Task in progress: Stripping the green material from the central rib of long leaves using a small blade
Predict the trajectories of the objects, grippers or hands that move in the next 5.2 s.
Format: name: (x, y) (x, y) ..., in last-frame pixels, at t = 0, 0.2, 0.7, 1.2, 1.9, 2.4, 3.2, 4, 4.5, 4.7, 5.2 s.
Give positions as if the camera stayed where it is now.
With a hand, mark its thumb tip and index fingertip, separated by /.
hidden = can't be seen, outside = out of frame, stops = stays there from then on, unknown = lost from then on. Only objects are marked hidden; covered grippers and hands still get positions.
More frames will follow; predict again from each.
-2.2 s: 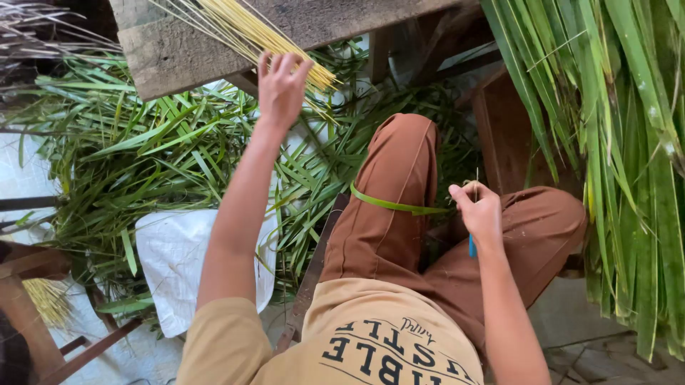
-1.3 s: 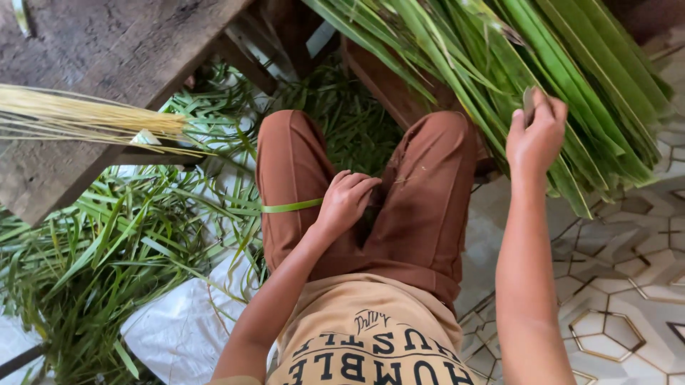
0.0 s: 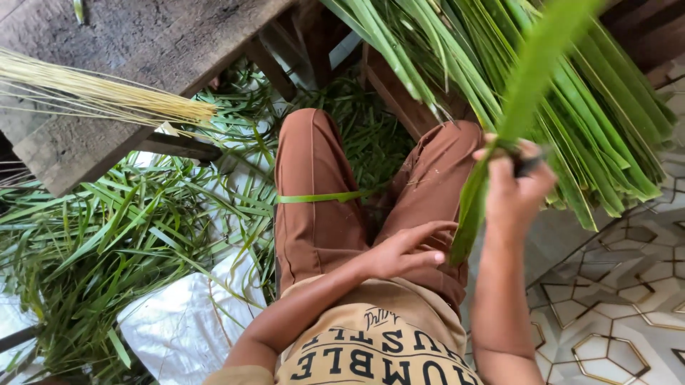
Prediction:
small knife with blue handle: (527, 165) (465, 147) (401, 212) (383, 229) (380, 226) (376, 220) (390, 220) (399, 205) (392, 206) (395, 195) (382, 209)
long green palm leaf with central rib: (527, 86) (459, 86) (383, 90) (406, 106) (425, 108) (442, 106) (406, 104) (418, 98) (411, 96) (408, 99) (382, 131)
left hand: (446, 257)/(460, 223) (427, 241)/(429, 223) (359, 193)/(366, 191) (359, 198)/(365, 197) (365, 208)/(368, 214) (364, 206)/(370, 208) (365, 207)/(367, 218) (347, 225)/(362, 200) (359, 207)/(358, 184) (345, 216)/(347, 197) (359, 255)/(348, 176)
right hand: (495, 157)/(486, 149) (437, 146)/(435, 144) (393, 178)/(383, 177) (373, 212)/(370, 192) (369, 215)/(365, 185) (373, 221)/(367, 200) (381, 203)/(380, 178) (393, 182)/(395, 157) (383, 180)/(388, 154) (387, 170)/(392, 144) (375, 184)/(381, 157)

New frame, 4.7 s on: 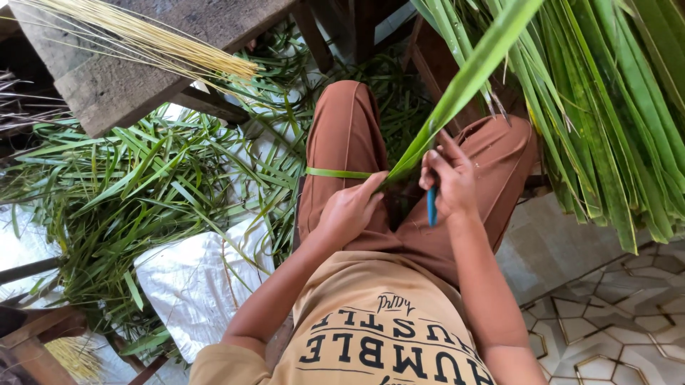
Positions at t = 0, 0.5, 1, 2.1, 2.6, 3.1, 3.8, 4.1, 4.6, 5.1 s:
small knife with blue handle: (432, 182) (416, 195) (408, 199) (420, 190) (416, 197) (421, 190) (424, 192) (429, 188) (427, 191) (412, 199)
long green palm leaf with central rib: (468, 81) (433, 112) (432, 109) (436, 115) (419, 139) (410, 153) (402, 168) (376, 196) (376, 188) (361, 189)
left hand: (379, 196)/(385, 177) (390, 238)/(390, 155) (382, 186)/(390, 154) (378, 210)/(378, 166) (407, 215)/(394, 130) (392, 190)/(398, 164) (392, 185)/(401, 160) (386, 216)/(389, 175) (386, 196)/(396, 169) (399, 180)/(407, 159)
right hand: (429, 154)/(439, 128) (413, 168)/(425, 141) (402, 170)/(413, 144) (423, 161)/(430, 134) (411, 170)/(427, 144) (418, 164)/(429, 137) (423, 167)/(435, 139) (429, 161)/(442, 133) (426, 166)/(437, 137) (409, 177)/(420, 148)

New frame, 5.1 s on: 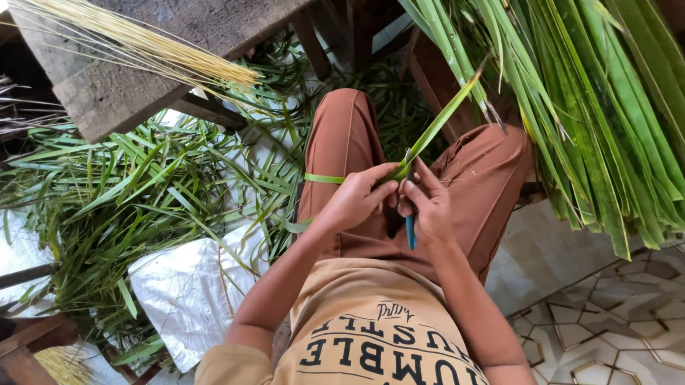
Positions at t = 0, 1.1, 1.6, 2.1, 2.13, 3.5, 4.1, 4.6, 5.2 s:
small knife with blue handle: (409, 205) (456, 173) (405, 208) (446, 205) (447, 205) (398, 217) (401, 219) (404, 217) (413, 210)
long green palm leaf with central rib: (359, 195) (328, 188) (345, 190) (371, 200) (371, 201) (382, 190) (383, 194) (389, 194) (374, 201)
left hand: (396, 187)/(404, 165) (347, 182)/(346, 184) (383, 178)/(387, 171) (379, 188)/(383, 211) (381, 191)/(387, 211) (387, 190)/(385, 198) (388, 187)/(387, 196) (390, 187)/(386, 202) (384, 201)/(395, 174)
right hand: (406, 183)/(417, 155) (452, 151)/(464, 122) (400, 187)/(402, 151) (449, 211)/(436, 177) (450, 212)/(437, 177) (393, 211)/(390, 175) (396, 215)/(391, 182) (397, 211)/(390, 193) (411, 190)/(416, 159)

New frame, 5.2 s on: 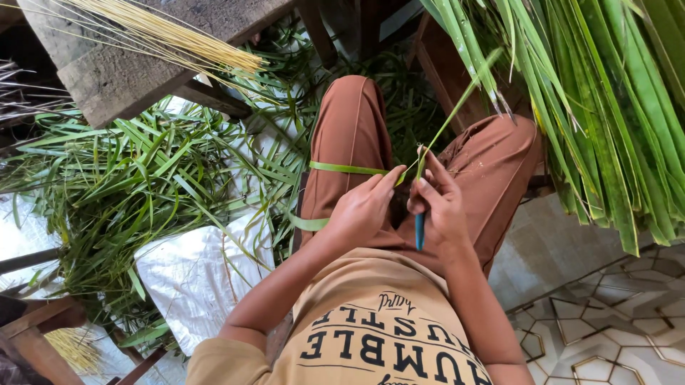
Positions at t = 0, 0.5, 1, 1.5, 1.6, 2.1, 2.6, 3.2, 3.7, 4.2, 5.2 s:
small knife with blue handle: (420, 201) (445, 182) (427, 188) (409, 203) (420, 197) (405, 208) (455, 180) (432, 192) (468, 176) (400, 207) (401, 208)
long green palm leaf with central rib: (380, 190) (357, 186) (358, 170) (378, 175) (372, 178) (375, 178) (354, 186) (361, 185) (345, 172) (377, 176) (400, 176)
left hand: (390, 191)/(402, 163) (356, 190)/(368, 167) (365, 170)/(377, 158) (373, 181)/(385, 162) (370, 184)/(381, 164) (372, 184)/(383, 165) (357, 191)/(367, 177) (368, 190)/(372, 191) (348, 177)/(355, 175) (385, 183)/(389, 162) (389, 184)/(393, 181)
right hand: (418, 181)/(424, 149) (448, 152)/(458, 117) (421, 170)/(434, 134) (404, 184)/(406, 153) (416, 176)/(419, 144) (398, 189)/(399, 157) (454, 155)/(470, 119) (427, 171)/(430, 139) (472, 153)/(490, 126) (393, 186)/(398, 156) (392, 197)/(391, 175)

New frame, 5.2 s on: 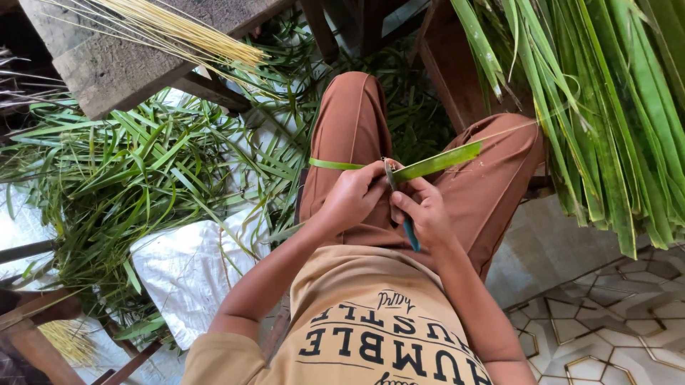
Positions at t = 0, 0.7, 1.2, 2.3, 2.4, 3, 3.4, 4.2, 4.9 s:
small knife with blue handle: (401, 206) (409, 208) (416, 200) (426, 194) (431, 182) (415, 207) (416, 209) (442, 188) (410, 211)
long green palm leaf with central rib: (401, 174) (389, 186) (405, 172) (386, 161) (389, 161) (401, 163) (403, 163) (397, 171) (402, 162)
left hand: (390, 182)/(394, 179) (393, 174)/(397, 186) (396, 187)/(399, 165) (375, 176)/(383, 173) (377, 175)/(386, 170) (386, 181)/(396, 181) (384, 183)/(394, 183) (369, 193)/(382, 186) (375, 188)/(371, 187)
right hand: (393, 196)/(392, 173) (399, 198)/(399, 171) (411, 177)/(413, 151) (420, 179)/(437, 140) (427, 177)/(449, 144) (409, 189)/(407, 160) (408, 196)/(407, 161) (438, 169)/(438, 136) (403, 196)/(401, 162)

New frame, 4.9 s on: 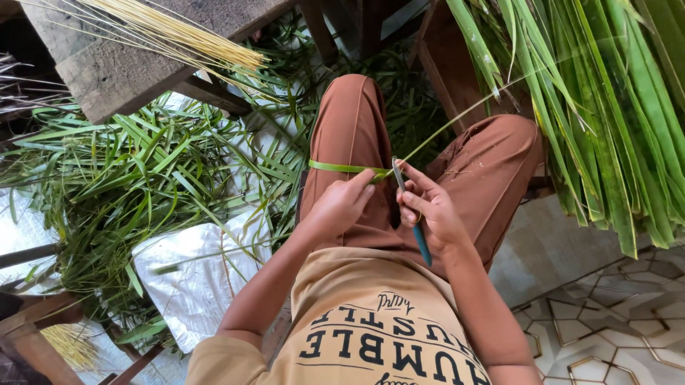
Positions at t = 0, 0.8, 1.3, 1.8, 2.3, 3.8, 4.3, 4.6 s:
small knife with blue handle: (410, 212) (463, 179) (421, 203) (452, 182) (419, 207) (433, 195) (443, 193) (400, 217)
long green palm leaf with central rib: (401, 163) (391, 170) (401, 164) (396, 165) (399, 162) (394, 167) (386, 161) (402, 161)
left hand: (375, 189)/(371, 187) (365, 194)/(370, 187) (364, 193)/(385, 169) (353, 195)/(374, 172) (365, 191)/(381, 173) (363, 192)/(379, 175) (360, 188)/(372, 170) (372, 188)/(382, 175)
right hand: (402, 196)/(401, 163) (463, 156)/(468, 120) (415, 183)/(414, 151) (452, 158)/(455, 127) (412, 187)/(410, 155) (428, 177)/(427, 142) (442, 170)/(449, 133) (394, 201)/(394, 165)

